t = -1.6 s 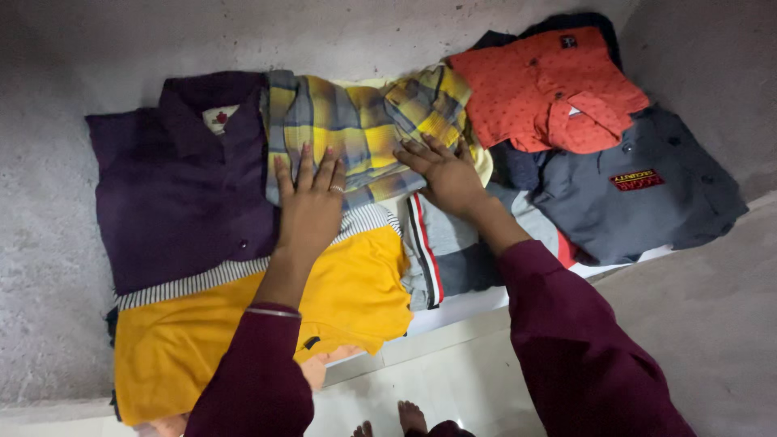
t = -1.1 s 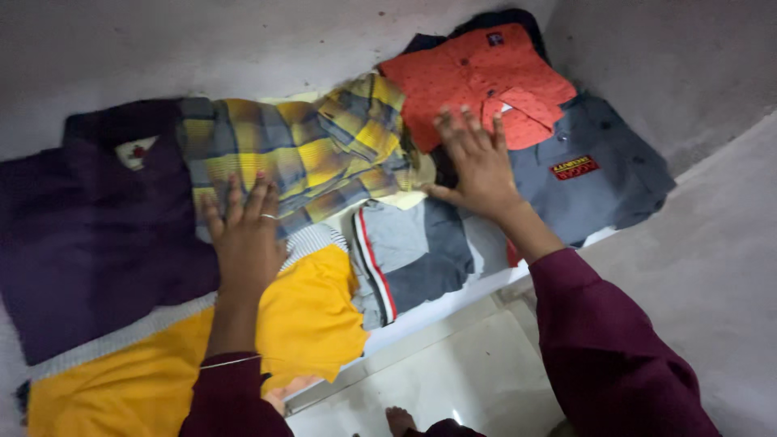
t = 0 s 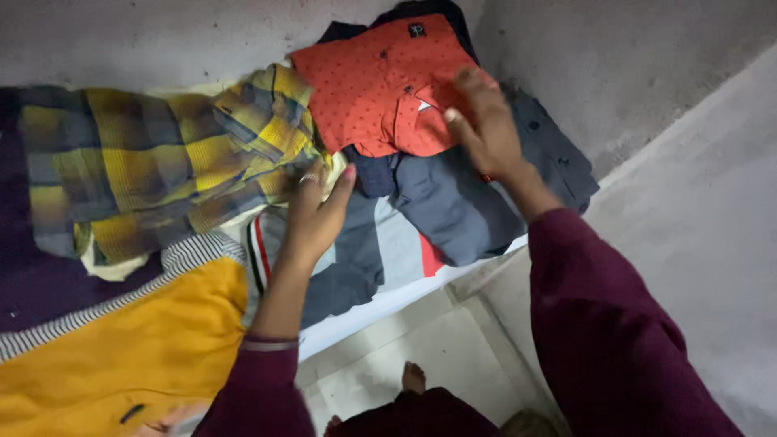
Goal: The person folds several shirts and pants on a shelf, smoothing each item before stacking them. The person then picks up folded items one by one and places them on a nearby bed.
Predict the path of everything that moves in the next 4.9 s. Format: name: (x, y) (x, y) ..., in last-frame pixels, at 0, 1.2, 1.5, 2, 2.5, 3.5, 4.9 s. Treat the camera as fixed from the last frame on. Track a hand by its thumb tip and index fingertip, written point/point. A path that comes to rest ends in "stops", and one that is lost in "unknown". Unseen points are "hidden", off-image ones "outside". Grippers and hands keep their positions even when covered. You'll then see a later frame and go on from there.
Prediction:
red dotted shirt: (388, 87) (400, 92) (403, 98) (405, 83) (399, 82) (398, 71) (398, 71)
left hand: (352, 172)/(331, 162) (373, 136)/(351, 131) (380, 132)/(348, 129) (387, 123)/(335, 116) (400, 104)/(364, 76) (392, 130)/(358, 104) (385, 201)/(361, 156)
right hand: (452, 116)/(459, 76) (448, 78)/(451, 70) (449, 92)/(453, 90) (452, 57)/(471, 21) (423, 75)/(425, 42) (477, 70)/(472, 51) (424, 141)/(419, 95)

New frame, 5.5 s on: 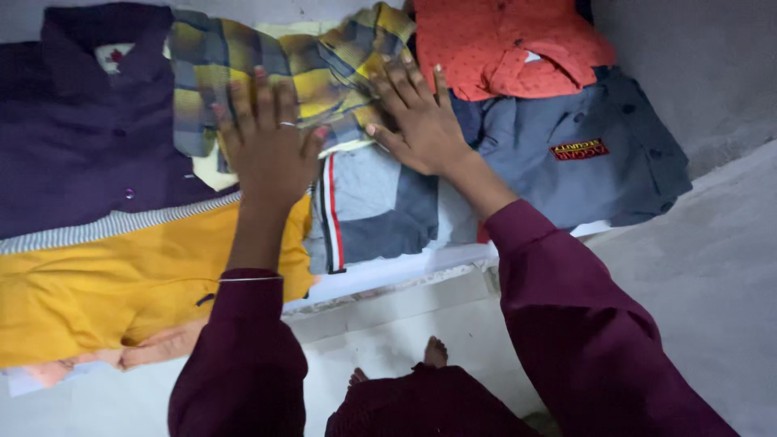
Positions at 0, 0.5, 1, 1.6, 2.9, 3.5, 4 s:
yellow and grey plaid shirt: (291, 80) (292, 97) (290, 82) (285, 74) stops
left hand: (318, 129)/(280, 83) (229, 111)/(189, 70) (224, 99)/(194, 54) (275, 91)/(231, 43) (285, 116)/(240, 72) (281, 118)/(234, 75) (277, 122)/(231, 79)
right hand: (371, 131)/(378, 76) (375, 66)/(389, 37) (369, 55)/(392, 28) (336, 67)/(356, 28) (316, 119)/(329, 74) (312, 121)/(324, 76) (311, 127)/(323, 82)

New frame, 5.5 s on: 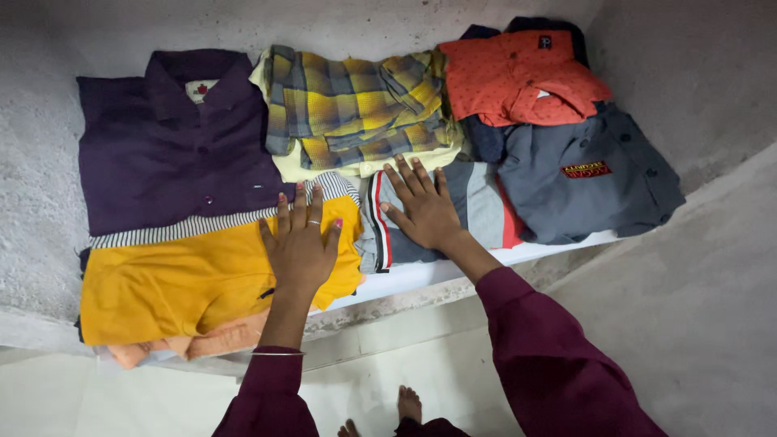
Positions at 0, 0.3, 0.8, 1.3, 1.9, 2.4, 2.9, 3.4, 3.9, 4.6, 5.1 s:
left hand: (338, 223)/(316, 186) (335, 229)/(314, 192) (313, 230)/(289, 194) (274, 192)/(224, 142) (203, 198)/(139, 158) (175, 213)/(112, 186) (194, 235)/(143, 213) (239, 273)/(193, 243) (257, 325)/(218, 262) (255, 309)/(220, 263) (255, 310)/(220, 262)
right hand: (384, 208)/(389, 165) (385, 208)/(389, 166) (357, 212)/(359, 165) (286, 216)/(279, 152) (261, 201)/(258, 145) (230, 218)/(222, 160) (275, 232)/(273, 182) (296, 266)/(299, 225) (300, 306)/(297, 239) stops

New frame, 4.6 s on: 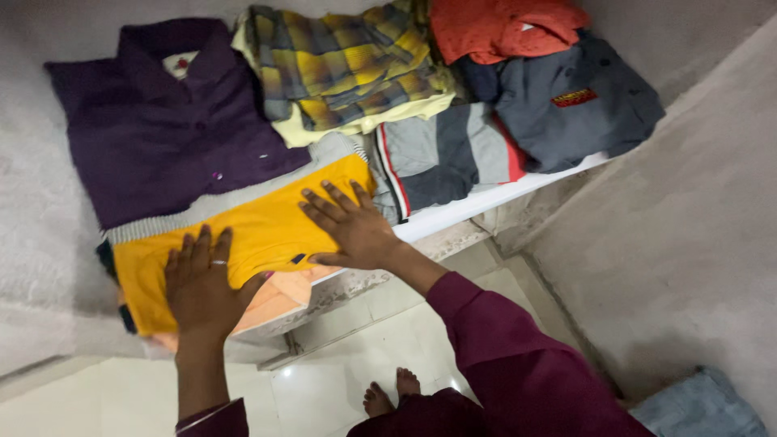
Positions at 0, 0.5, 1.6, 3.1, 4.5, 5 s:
left hand: (268, 273)/(225, 231) (267, 274)/(224, 231) (268, 271)/(228, 230) (267, 275)/(225, 230) (271, 219)/(225, 183) (251, 228)/(202, 199)
right hand: (314, 260)/(304, 203) (315, 260)/(305, 204) (318, 260)/(308, 205) (257, 266)/(252, 221) (285, 207)/(291, 161) (295, 203)/(323, 151)

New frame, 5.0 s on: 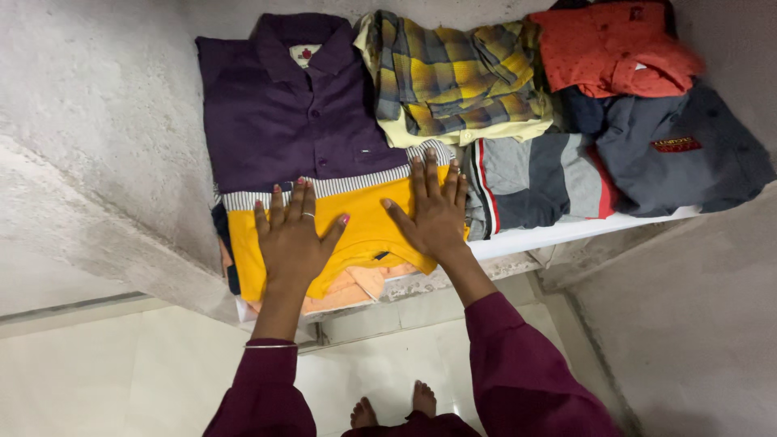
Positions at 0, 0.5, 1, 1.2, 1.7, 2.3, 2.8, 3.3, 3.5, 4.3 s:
left hand: (343, 218)/(305, 184) (340, 255)/(314, 216) (289, 315)/(297, 255) (285, 289)/(297, 249) (285, 267)/(298, 248) (318, 244)/(307, 232) (295, 164)/(290, 124) (298, 155)/(294, 119) (298, 161)/(295, 121) (327, 177)/(294, 120)
right hand: (387, 202)/(420, 157) (391, 238)/(407, 198) (388, 240)/(402, 203) (389, 241)/(403, 205) (389, 241)/(403, 206) (365, 220)/(377, 181) (348, 162)/(324, 123) (348, 161)/(326, 121) (333, 154)/(332, 119) (266, 64)/(254, 43)

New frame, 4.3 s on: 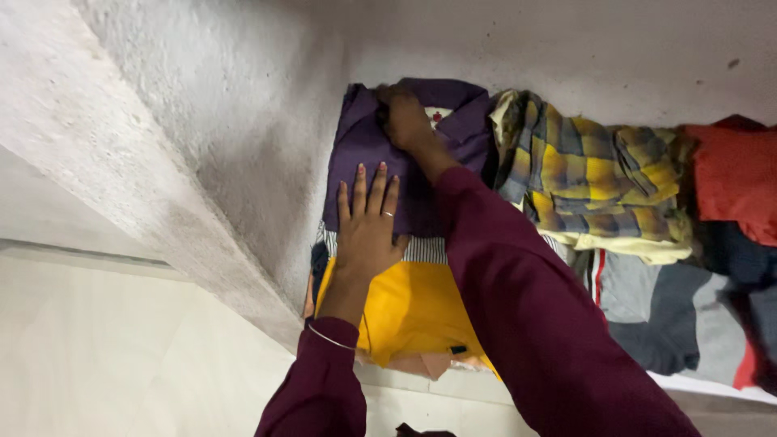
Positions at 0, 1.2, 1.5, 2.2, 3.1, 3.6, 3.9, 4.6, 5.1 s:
left hand: (406, 239)/(392, 176) (406, 238)/(382, 175) (405, 235)/(378, 175) (401, 232)/(372, 175) (551, 307)/(548, 271) stops
right hand: (381, 112)/(376, 92) (400, 200)/(427, 164) (410, 187)/(444, 156) (562, 295)/(579, 265) (562, 320)/(585, 281) (683, 305)/(729, 278) (751, 304)/outside (725, 307)/(752, 279) (712, 285)/(749, 259)

